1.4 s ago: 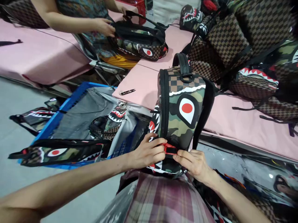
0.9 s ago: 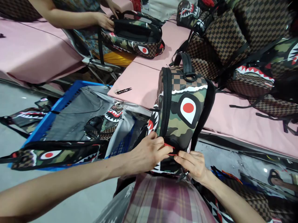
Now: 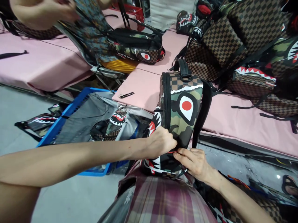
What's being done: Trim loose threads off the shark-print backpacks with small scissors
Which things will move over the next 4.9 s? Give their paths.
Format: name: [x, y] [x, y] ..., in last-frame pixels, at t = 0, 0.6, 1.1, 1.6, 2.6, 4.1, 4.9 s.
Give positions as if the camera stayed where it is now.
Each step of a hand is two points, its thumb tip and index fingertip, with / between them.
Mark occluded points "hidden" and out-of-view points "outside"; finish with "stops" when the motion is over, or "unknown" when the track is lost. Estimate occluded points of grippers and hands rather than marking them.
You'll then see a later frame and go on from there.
camo and checkered shark-print backpack: [177, 122] [178, 121] [179, 121] [178, 122] [202, 103] [185, 84] [184, 81]
small black thread snips: [183, 172] [191, 149] [188, 148] [205, 139] [197, 165] [235, 61] [225, 53]
left hand: [169, 144]/[168, 147] [169, 143]/[168, 148] [169, 144]/[168, 148] [165, 132]/[165, 138] [217, 77]/[185, 96] [191, 39]/[190, 52] unknown
right hand: [183, 158]/[175, 155] [188, 150]/[186, 145] [184, 149]/[184, 148] [196, 142]/[196, 137] [190, 154]/[185, 154] [232, 61]/[236, 44] [223, 58]/[224, 49]

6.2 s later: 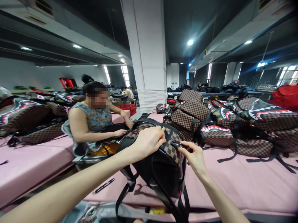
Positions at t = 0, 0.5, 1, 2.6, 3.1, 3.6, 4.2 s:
camo and checkered shark-print backpack: [156, 158] [155, 160] [156, 159] [150, 177] [147, 185] [155, 181] [148, 206]
small black thread snips: [179, 146] [176, 142] [198, 142] [194, 147] [184, 137] [174, 128] [157, 140]
left hand: [164, 138]/[162, 141] [164, 133]/[162, 138] [132, 128]/[129, 138] [168, 172]/[163, 152] [169, 198]/[165, 158] [173, 182]/[167, 158] outside/[153, 209]
right hand: [179, 148]/[179, 143] [177, 143]/[176, 140] [190, 143]/[191, 140] [186, 146]/[189, 150] unknown

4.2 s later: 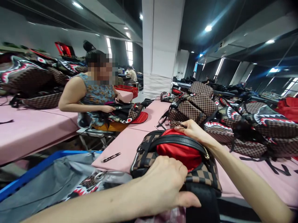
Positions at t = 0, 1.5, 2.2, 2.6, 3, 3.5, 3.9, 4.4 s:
camo and checkered shark-print backpack: [177, 177] [183, 156] [182, 163] [188, 174] [181, 154] [177, 152] [184, 154] [187, 155]
small black thread snips: [181, 125] [215, 162] [199, 167] [218, 171] [195, 175] [210, 165] [221, 168] [217, 167]
left hand: [197, 207]/[180, 179] [191, 126]/[180, 134] [157, 147]/[154, 153] [174, 165]/[175, 159] [170, 139]/[167, 136] [202, 175]/[198, 170] [210, 169]/[204, 164] [210, 168]/[208, 168]
right hand: [174, 127]/[180, 135] [201, 157]/[205, 161] [194, 161]/[201, 169] [205, 166]/[207, 171] [193, 174]/[188, 164] [208, 164]/[202, 160] [218, 170]/[220, 163] [221, 170]/[220, 168]

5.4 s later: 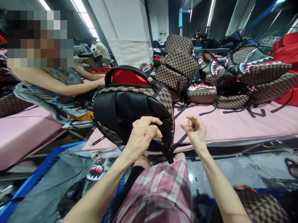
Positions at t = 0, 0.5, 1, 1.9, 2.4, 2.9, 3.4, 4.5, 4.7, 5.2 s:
camo and checkered shark-print backpack: [134, 118] [115, 123] [146, 153] [151, 145] [151, 147] [153, 148] [152, 149] [152, 149] [151, 150] [150, 148]
small black thread snips: [193, 124] [145, 114] [172, 107] [153, 140] [157, 135] [154, 144] [150, 142] [152, 134] [149, 132] [147, 130]
right hand: [181, 123]/[185, 119] [131, 118]/[138, 122] [164, 105]/[167, 109] [148, 143]/[149, 138] [155, 135]/[157, 135] [156, 146]/[157, 145] [149, 144]/[151, 143] [148, 135]/[150, 136] [146, 134]/[149, 138] [144, 133]/[149, 136]

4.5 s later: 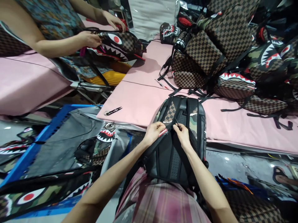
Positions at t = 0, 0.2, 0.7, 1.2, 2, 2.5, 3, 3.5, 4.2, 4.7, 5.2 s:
small black thread snips: [177, 124] [174, 122] [174, 120] [174, 119] [173, 121] [172, 125] [172, 126] [178, 118] [175, 119] stops
left hand: [165, 127]/[165, 129] [153, 135]/[153, 138] [167, 135]/[168, 130] [163, 131]/[162, 131] [162, 131]/[163, 131] [161, 129]/[162, 132] [162, 130]/[163, 132] [163, 131]/[163, 132] [165, 132]/[164, 133] [163, 132]/[167, 128] [164, 131]/[163, 132]
right hand: [173, 125]/[173, 125] [171, 123]/[173, 127] [171, 122]/[174, 126] [171, 122]/[175, 125] [173, 126]/[174, 120] [174, 126]/[172, 123] [173, 127]/[171, 124] [175, 120]/[176, 120] [168, 122]/[175, 124] stops

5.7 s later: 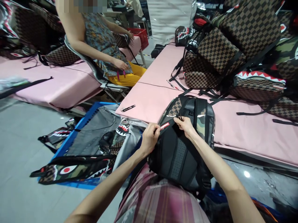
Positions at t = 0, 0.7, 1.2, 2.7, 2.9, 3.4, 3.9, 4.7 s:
camo and checkered shark-print backpack: [183, 144] [181, 142] [179, 144] [178, 145] [178, 145] [176, 145] [175, 146] [173, 145]
small black thread snips: [180, 118] [173, 124] [174, 124] [172, 138] [168, 144] [168, 145] [173, 144] [162, 152]
left hand: [158, 128]/[159, 131] [158, 129]/[159, 132] [159, 133]/[159, 128] [164, 136]/[166, 134] [161, 135]/[163, 137] [159, 134]/[162, 136] [137, 138]/[139, 137] [152, 166]/[149, 151]
right hand: [173, 118]/[179, 123] [173, 127]/[172, 125] [174, 128]/[173, 125] [173, 139]/[172, 139] [168, 143]/[165, 147] [168, 141]/[164, 147] [173, 143]/[171, 144] [155, 154]/[158, 156]

